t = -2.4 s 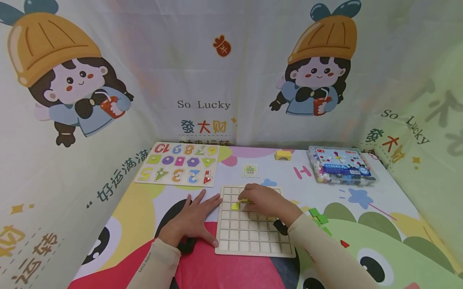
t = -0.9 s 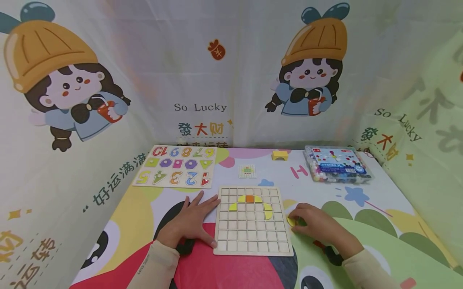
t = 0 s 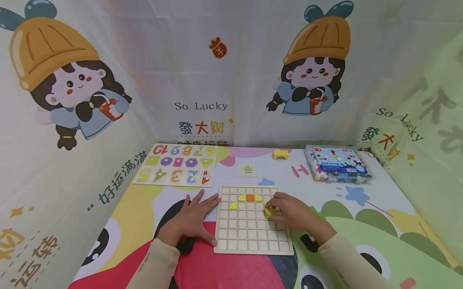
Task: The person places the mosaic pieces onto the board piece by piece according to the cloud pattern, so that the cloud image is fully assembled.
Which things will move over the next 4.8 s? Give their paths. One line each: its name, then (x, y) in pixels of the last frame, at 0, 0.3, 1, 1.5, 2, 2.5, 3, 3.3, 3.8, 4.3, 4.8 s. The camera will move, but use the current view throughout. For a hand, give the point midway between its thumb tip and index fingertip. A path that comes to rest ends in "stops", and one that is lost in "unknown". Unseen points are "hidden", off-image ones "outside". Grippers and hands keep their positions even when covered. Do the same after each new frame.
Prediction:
yellow quarter-circle tile: (268, 212) (249, 212) (233, 212) stops
right hand: (268, 216) (248, 217) (231, 218) (231, 218) (231, 219) (240, 215) (284, 210) (307, 215) (320, 219) (321, 219) (325, 219)

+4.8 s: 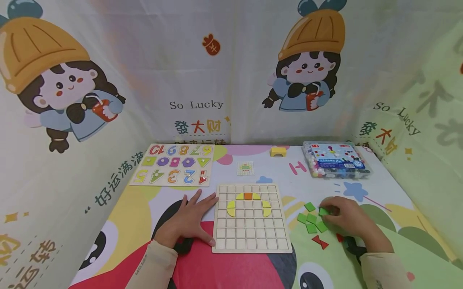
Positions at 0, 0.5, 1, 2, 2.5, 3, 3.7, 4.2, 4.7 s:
green square tile: (323, 212) (314, 206) (266, 201) (239, 204) stops
right hand: (323, 216) (312, 210) (265, 206) (237, 208) (237, 208) (263, 205) (317, 216) (321, 231) (325, 225)

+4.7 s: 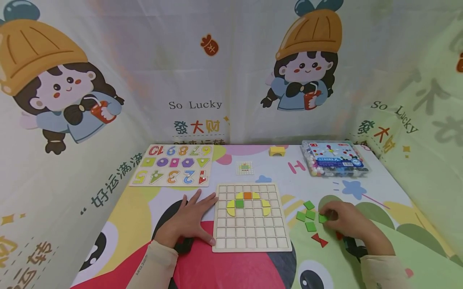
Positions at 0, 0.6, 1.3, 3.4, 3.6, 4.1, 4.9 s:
green square tile: (323, 218) (327, 215) (276, 198) (248, 204) stops
right hand: (324, 224) (328, 220) (276, 203) (250, 206) (265, 202) (309, 208) (311, 219)

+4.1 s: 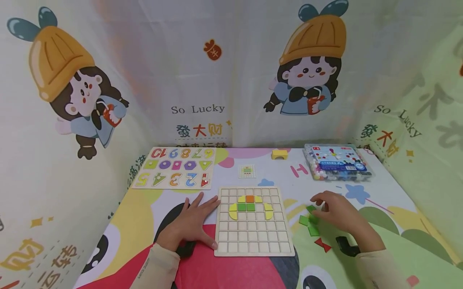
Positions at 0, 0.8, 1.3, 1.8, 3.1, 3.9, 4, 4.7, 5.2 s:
green square tile: (313, 219) (313, 218) (313, 218) (310, 213) (260, 205) stops
right hand: (312, 211) (314, 223) (313, 223) (309, 217) (258, 210) (259, 211) (259, 211) (283, 202) (311, 207)

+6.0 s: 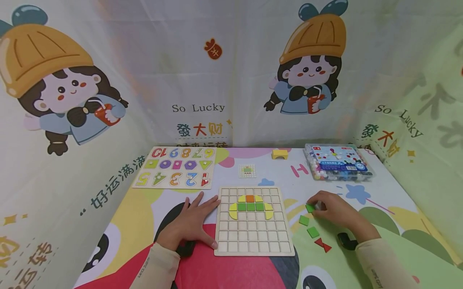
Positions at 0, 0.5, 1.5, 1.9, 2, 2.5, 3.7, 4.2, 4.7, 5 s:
green square tile: (310, 208) (311, 207) (295, 204) (261, 207) (253, 209) (243, 212) (243, 214) stops
right hand: (311, 212) (311, 212) (293, 208) (261, 212) (253, 214) (241, 219) stops

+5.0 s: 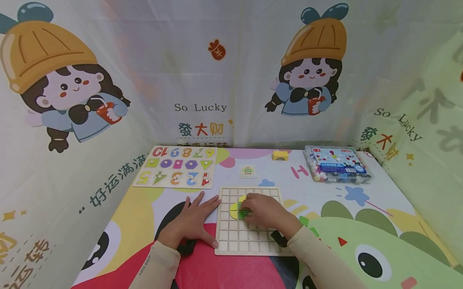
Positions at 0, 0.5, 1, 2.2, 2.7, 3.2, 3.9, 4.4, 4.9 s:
green square tile: (304, 221) hidden hidden (305, 221) (305, 221) (306, 215) (282, 206) (263, 208) (254, 212)
right hand: (243, 219) (265, 213) (291, 215) (304, 227) (304, 226) (305, 219) (281, 210) (262, 214) (251, 219)

